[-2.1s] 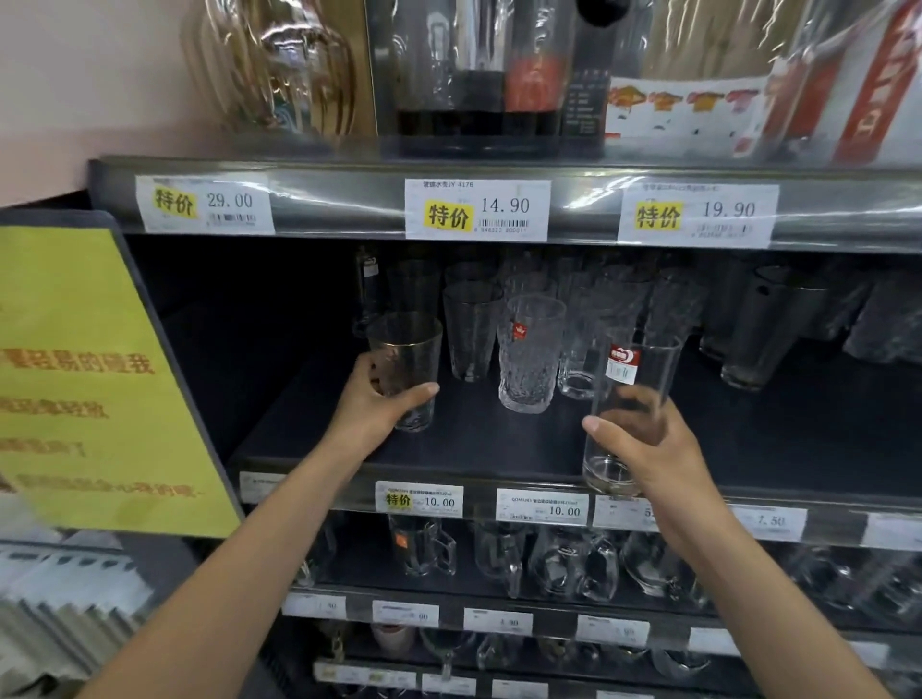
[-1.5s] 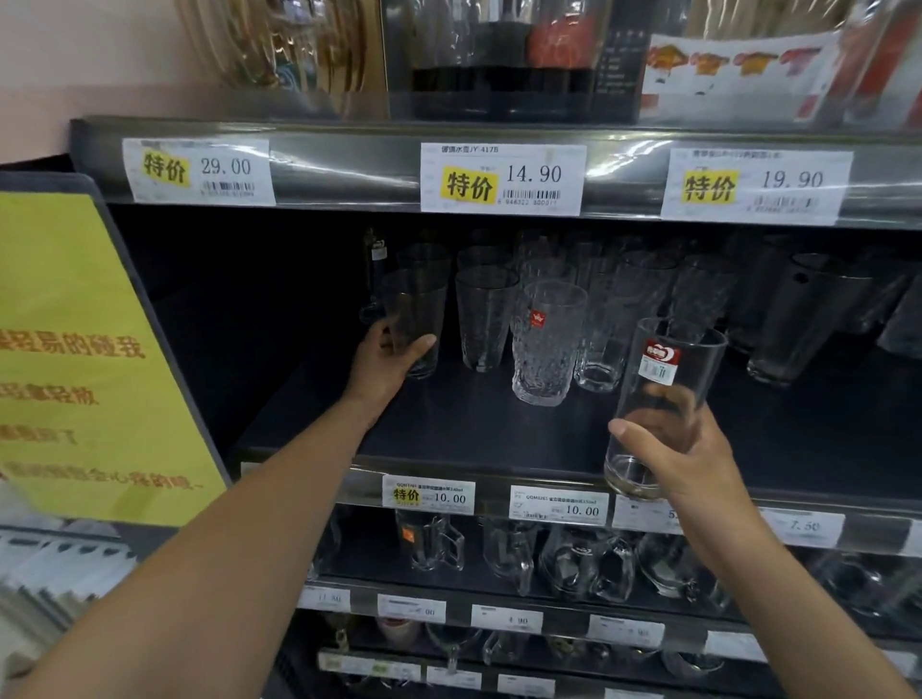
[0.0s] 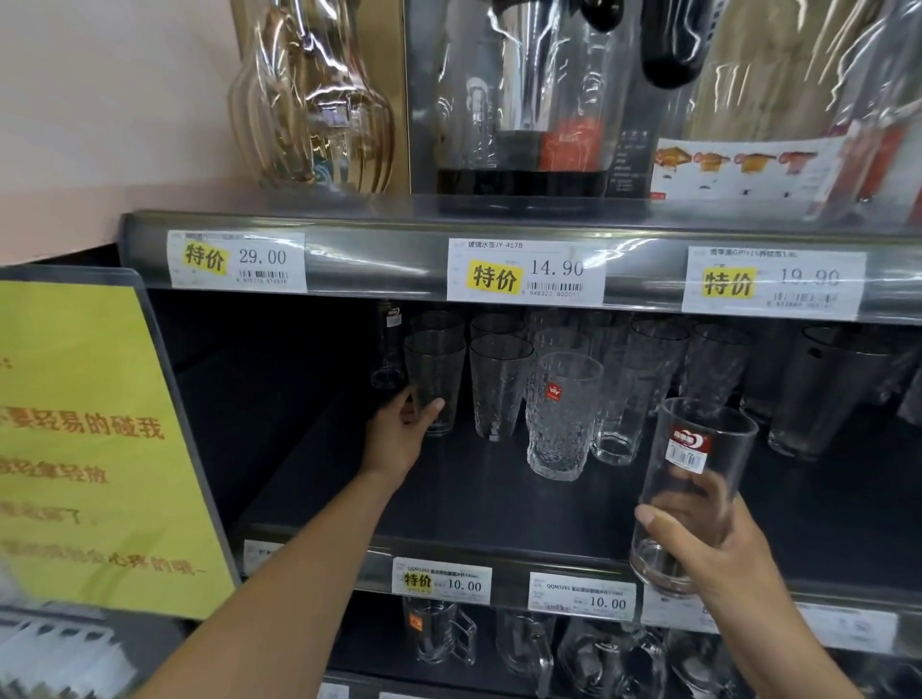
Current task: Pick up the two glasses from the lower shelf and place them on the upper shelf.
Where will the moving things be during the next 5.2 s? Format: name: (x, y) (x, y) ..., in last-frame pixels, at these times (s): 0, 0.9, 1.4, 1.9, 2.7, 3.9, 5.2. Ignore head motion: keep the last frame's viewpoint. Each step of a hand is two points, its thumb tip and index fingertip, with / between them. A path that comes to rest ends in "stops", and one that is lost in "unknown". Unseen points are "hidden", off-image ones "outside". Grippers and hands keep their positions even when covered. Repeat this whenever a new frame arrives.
straight clear glass with red and white sticker: (689, 494) (672, 492) (404, 425) (370, 405) (369, 368) (371, 357) (349, 368)
left hand: (437, 403)/(429, 388) (415, 460)/(397, 436) (308, 488)/(300, 464) (296, 496)/(301, 464) (298, 485)/(300, 463) (300, 486)/(298, 464) (310, 492)/(316, 477)
right hand: (635, 511)/(665, 468) (619, 512)/(646, 480) (368, 451)/(405, 416) (345, 458)/(385, 423) (364, 412)/(389, 413) (368, 402)/(394, 399) (404, 478)/(409, 485)

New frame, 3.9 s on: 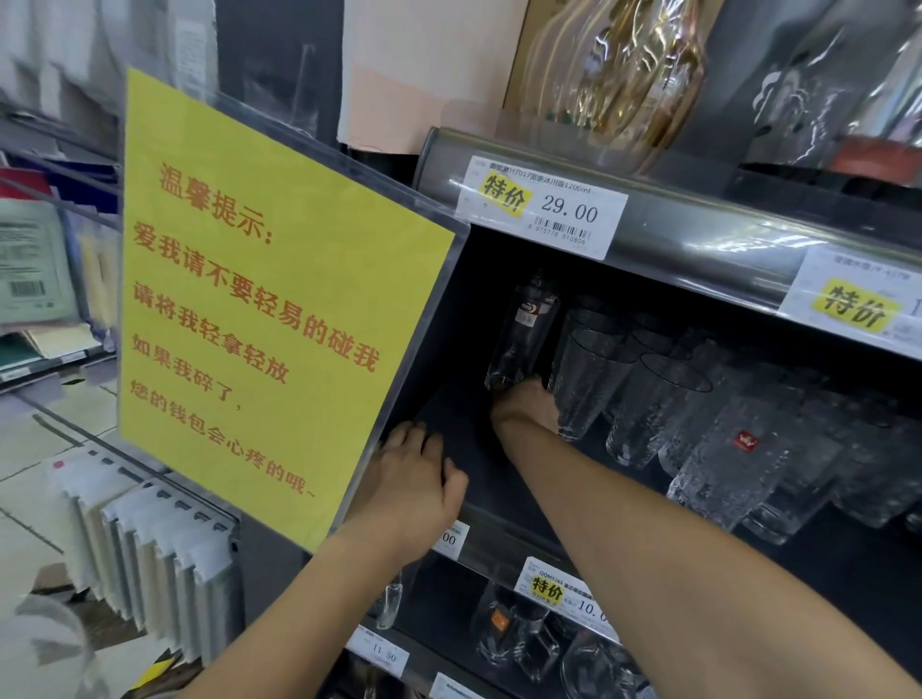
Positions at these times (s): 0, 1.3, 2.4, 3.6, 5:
left hand: (450, 450)/(437, 425) (456, 459)/(457, 445) outside outside outside
right hand: (504, 384)/(525, 389) (565, 480)/(566, 488) unknown

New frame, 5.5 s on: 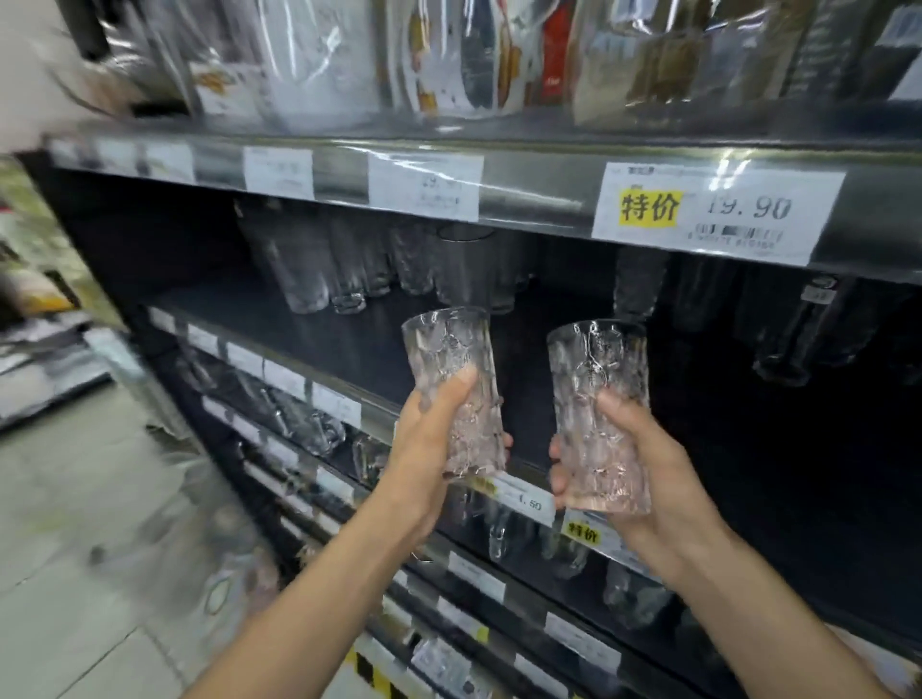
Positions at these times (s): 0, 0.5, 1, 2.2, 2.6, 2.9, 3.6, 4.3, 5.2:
diamond-patterned gold-rimmed glass: (457, 392) (289, 373) (289, 312) (299, 302) (341, 290) (353, 282) (360, 274) (366, 269) (370, 267)
diamond-patterned gold-rimmed glass: (601, 417) (435, 359) (372, 335) (365, 320) (402, 305) (412, 294) (417, 283) (423, 280) (424, 277)
left hand: (482, 369)/(476, 370) (296, 339)/(323, 341) (314, 325)/(318, 296) (318, 344)/(314, 309) (353, 321)/(353, 306) (365, 310)/(359, 304) (370, 300)/(361, 303) (375, 296)/(365, 304) (376, 293)/(368, 303)
right hand: (588, 398)/(561, 414) (398, 341)/(397, 361) (341, 331)/(369, 316) (343, 351)/(376, 342) (375, 333)/(410, 329) (388, 320)/(425, 319) (394, 309)/(422, 314) (405, 308)/(430, 314) (408, 308)/(437, 311)

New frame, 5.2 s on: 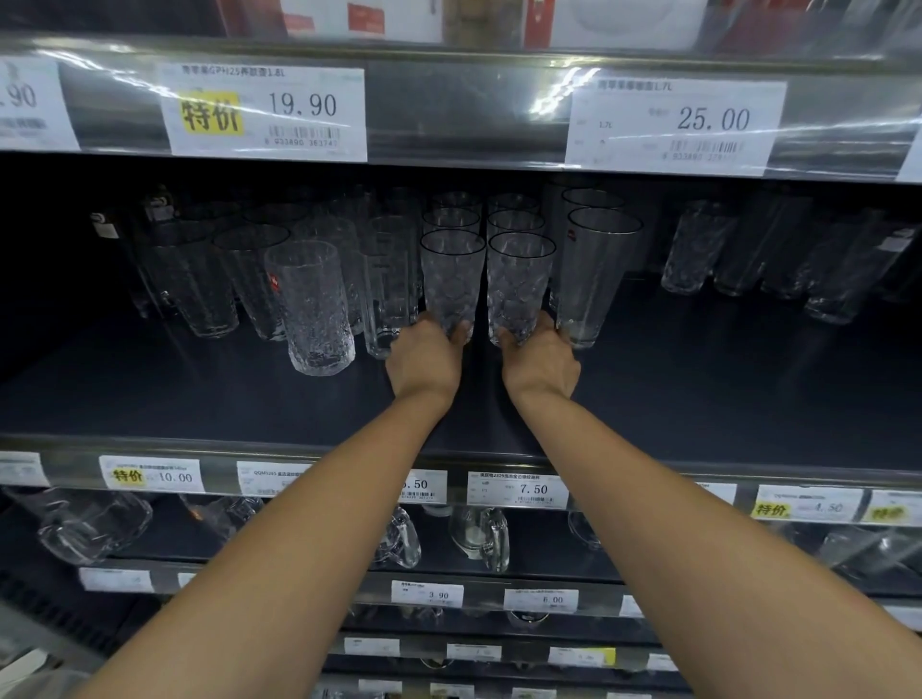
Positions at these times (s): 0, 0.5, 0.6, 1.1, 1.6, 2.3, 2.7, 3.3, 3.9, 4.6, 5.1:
tall hammered gold-rimmed glass: (749, 242) (749, 242) (749, 242) (749, 242) (749, 242) (749, 242) (749, 242) (749, 242) (753, 236) (742, 241) (810, 281)
short hammered gold-rimmed glass: hidden hidden hidden hidden hidden (911, 266) (911, 266) (911, 266) outside outside outside
left hand: (464, 318)/(433, 333) (462, 317)/(432, 331) (462, 317)/(430, 330) (463, 320)/(433, 334) (463, 361)/(452, 384) (827, 430)/(840, 439) outside (824, 300)/(796, 303) (780, 270)/(730, 263) (768, 274)/(718, 266) (834, 328)/(783, 313)
right hand: (505, 328)/(533, 324) (505, 325)/(537, 318) (505, 326)/(536, 319) (502, 327)/(533, 330) (507, 349)/(514, 360) outside outside outside (907, 277)/outside (909, 279)/outside outside

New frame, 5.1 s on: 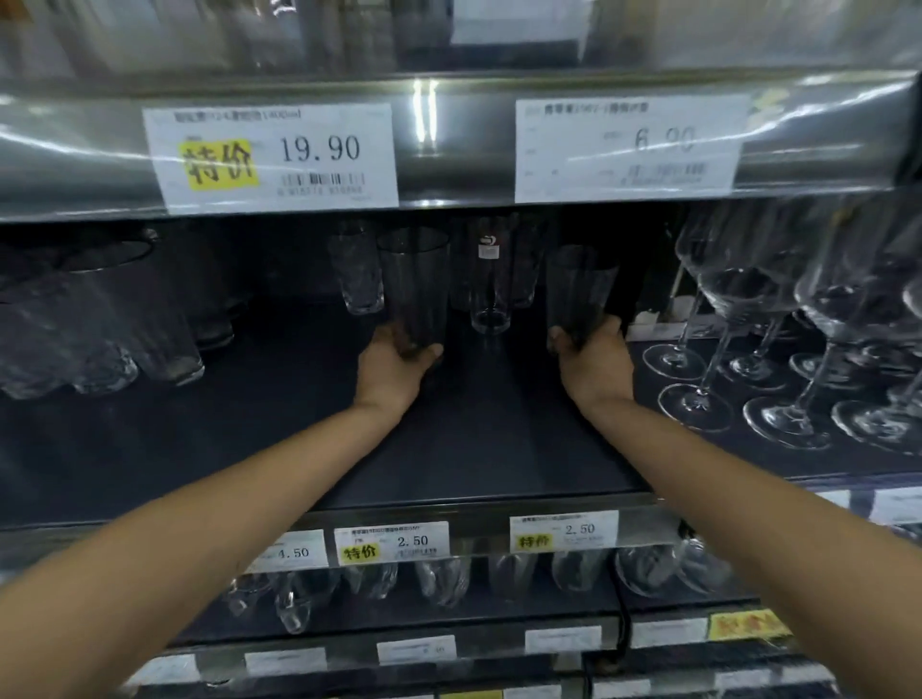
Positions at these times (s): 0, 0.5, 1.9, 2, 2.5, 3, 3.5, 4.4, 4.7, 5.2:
tall hammered gold-rimmed glass: (416, 295) (420, 324) hidden hidden hidden outside outside outside outside outside
short hammered gold-rimmed glass: (578, 298) (570, 331) outside outside outside outside outside outside outside outside
left hand: (435, 343)/(405, 330) (459, 345)/(418, 311) unknown
right hand: (556, 328)/(593, 326) (532, 342)/(577, 324) outside outside unknown

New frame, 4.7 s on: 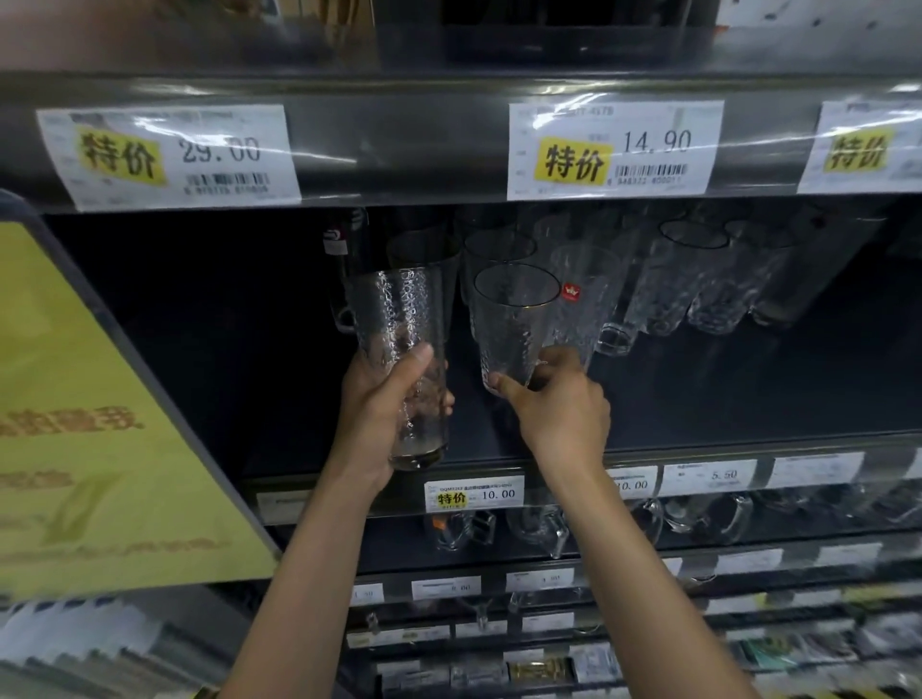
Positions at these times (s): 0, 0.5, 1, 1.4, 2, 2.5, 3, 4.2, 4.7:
tall hammered gold-rimmed glass: (405, 368) (411, 370) (412, 372) (413, 372) (747, 386) outside (874, 317) (870, 299) (871, 296)
left hand: (428, 348)/(427, 350) (438, 351)/(433, 342) (440, 355)/(438, 346) (444, 357)/(433, 337) (813, 373)/(766, 366) outside/(882, 297) outside/(822, 294) (898, 314)/(831, 300) (901, 312)/(832, 299)
right hand: (492, 368)/(543, 354) (493, 366)/(534, 354) (493, 366)/(533, 354) (519, 376)/(543, 376) (822, 416)/(826, 406) outside/(919, 378) outside/(917, 377) stops

